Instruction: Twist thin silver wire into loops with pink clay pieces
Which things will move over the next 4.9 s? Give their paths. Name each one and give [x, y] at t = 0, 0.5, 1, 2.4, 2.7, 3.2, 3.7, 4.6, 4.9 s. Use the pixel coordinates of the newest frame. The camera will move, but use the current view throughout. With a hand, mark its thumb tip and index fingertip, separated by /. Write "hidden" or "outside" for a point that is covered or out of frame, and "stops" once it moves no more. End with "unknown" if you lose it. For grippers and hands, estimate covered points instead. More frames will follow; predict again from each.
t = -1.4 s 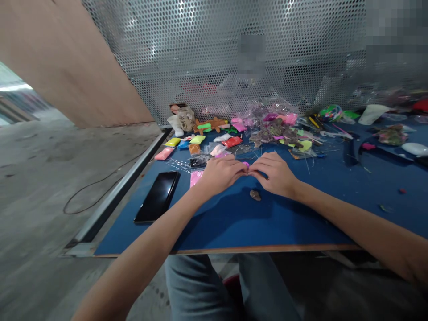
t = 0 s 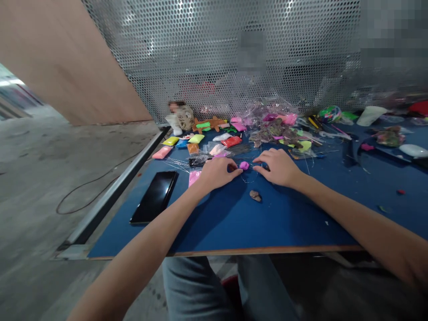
thin silver wire: [250, 181] [251, 182] [247, 185] [247, 186] [247, 186] [245, 185] [243, 157] [247, 150] [251, 161]
small magenta clay piece: [244, 166] [244, 166] [244, 166] [244, 166] [244, 166] [246, 166] [248, 160] [255, 151] [254, 155]
left hand: [243, 171]/[237, 172] [241, 172]/[237, 172] [240, 175]/[239, 168] [242, 169]/[243, 161] [242, 174]/[236, 174] [242, 169]/[240, 172] [236, 155]/[237, 157] [241, 152]/[238, 158] [250, 160]/[247, 164]
right hand: [254, 168]/[255, 163] [258, 165]/[261, 171] [258, 171]/[262, 176] [256, 171]/[255, 168] [253, 173]/[260, 171] [254, 171]/[259, 172] [258, 162]/[251, 144] [269, 146]/[261, 142] [256, 163]/[256, 170]

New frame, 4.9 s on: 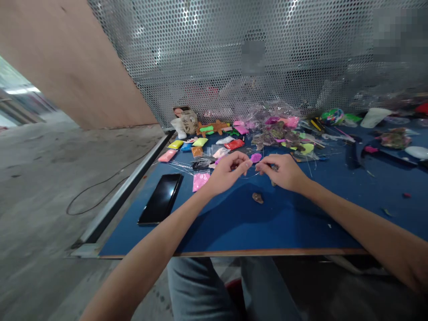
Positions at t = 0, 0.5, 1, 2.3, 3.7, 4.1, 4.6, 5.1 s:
thin silver wire: [253, 164] [260, 162] [256, 172] [257, 173] [254, 179] [258, 187] stops
left hand: [253, 162]/[249, 167] [256, 173]/[259, 175] [253, 177]/[255, 176] [253, 169]/[255, 174] [250, 167]/[250, 176] [252, 165]/[250, 175] [254, 165]/[253, 175] [253, 164]/[254, 174]
right hand: [258, 165]/[259, 173] [267, 154]/[266, 169] [260, 175]/[257, 172] [264, 170]/[258, 174] [258, 167]/[258, 169] [257, 170]/[251, 169] [257, 167]/[251, 169] [256, 165]/[251, 166]

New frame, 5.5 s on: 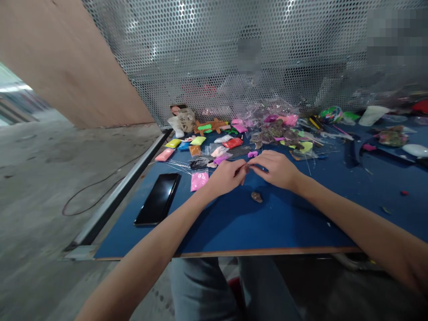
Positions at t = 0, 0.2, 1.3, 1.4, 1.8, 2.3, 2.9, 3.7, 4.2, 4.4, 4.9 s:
thin silver wire: [251, 177] [252, 174] [248, 178] [249, 179] [251, 180] [244, 166] [242, 165] [247, 164] stops
small brown clay lump: [257, 197] [257, 197] [257, 197] [257, 197] [257, 197] [257, 197] [256, 197] [273, 168] [271, 170] stops
left hand: [244, 170]/[245, 178] [245, 171]/[245, 179] [248, 181]/[243, 182] [248, 183]/[245, 184] [250, 183]/[244, 185] [245, 176]/[242, 178] [242, 176]/[241, 177] [245, 173]/[244, 173] stops
right hand: [253, 168]/[248, 166] [254, 169]/[250, 168] [250, 177]/[251, 180] [251, 178]/[252, 181] [254, 181]/[252, 180] [260, 171]/[255, 166] [261, 204]/[251, 196] [268, 165]/[260, 162] [277, 176]/[274, 175] [276, 177]/[274, 175] [279, 179]/[268, 171]

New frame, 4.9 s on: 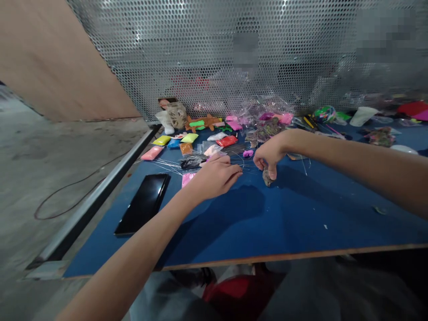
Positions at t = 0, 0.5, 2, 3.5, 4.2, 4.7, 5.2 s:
thin silver wire: [241, 162] [243, 164] [241, 164] [247, 172] [251, 188] [255, 187] [257, 192]
large brown clay lump: [267, 178] [269, 179] [275, 145] stops
left hand: [241, 175]/[240, 174] [244, 178]/[243, 177] [238, 168]/[237, 169] [242, 174]/[243, 175] [244, 172]/[243, 172] [244, 172]/[246, 173] [249, 174]/[248, 182]
right hand: [276, 180]/[264, 171] [266, 179]/[263, 169] [277, 167]/[266, 161] [251, 172]/[248, 170] [252, 173]/[248, 167] [255, 168]/[249, 166] [257, 172]/[250, 174]

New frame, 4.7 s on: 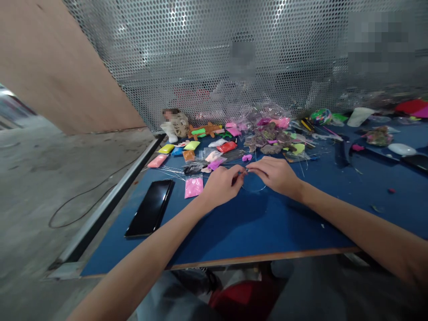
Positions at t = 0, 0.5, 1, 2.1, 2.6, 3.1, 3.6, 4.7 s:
thin silver wire: [253, 189] [255, 194] [256, 194] [245, 186] [248, 190] [250, 194] [246, 181] [249, 179]
left hand: [242, 176]/[245, 177] [247, 177]/[247, 184] [246, 177]/[245, 183] [236, 173]/[241, 172] [243, 176]/[245, 171] [244, 174]/[246, 172] [241, 166]/[240, 167] [246, 172]/[245, 173]
right hand: [253, 171]/[247, 170] [254, 175]/[249, 177] [253, 173]/[249, 176] [251, 177]/[244, 178] [251, 175]/[256, 184] [249, 174]/[253, 184] [245, 186]/[237, 166] [249, 174]/[247, 176]

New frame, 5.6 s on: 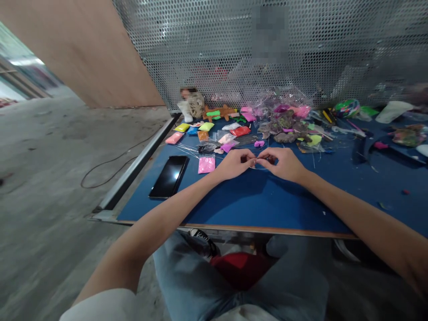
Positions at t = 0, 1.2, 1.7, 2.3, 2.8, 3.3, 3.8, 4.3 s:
thin silver wire: [258, 169] [257, 164] [256, 160] [256, 150] [259, 164] [260, 165] [258, 166] [265, 170]
left hand: [258, 160]/[256, 165] [255, 165]/[252, 166] [252, 154]/[253, 136] [254, 171]/[259, 167] [255, 172]/[262, 165] [256, 168]/[260, 167] [256, 165]/[257, 165] [267, 170]/[264, 173]
right hand: [259, 162]/[259, 162] [258, 162]/[257, 162] [262, 159]/[264, 163] [261, 163]/[266, 169] [263, 167]/[262, 165] [263, 165]/[263, 167] [261, 165]/[261, 166] [266, 170]/[272, 164]

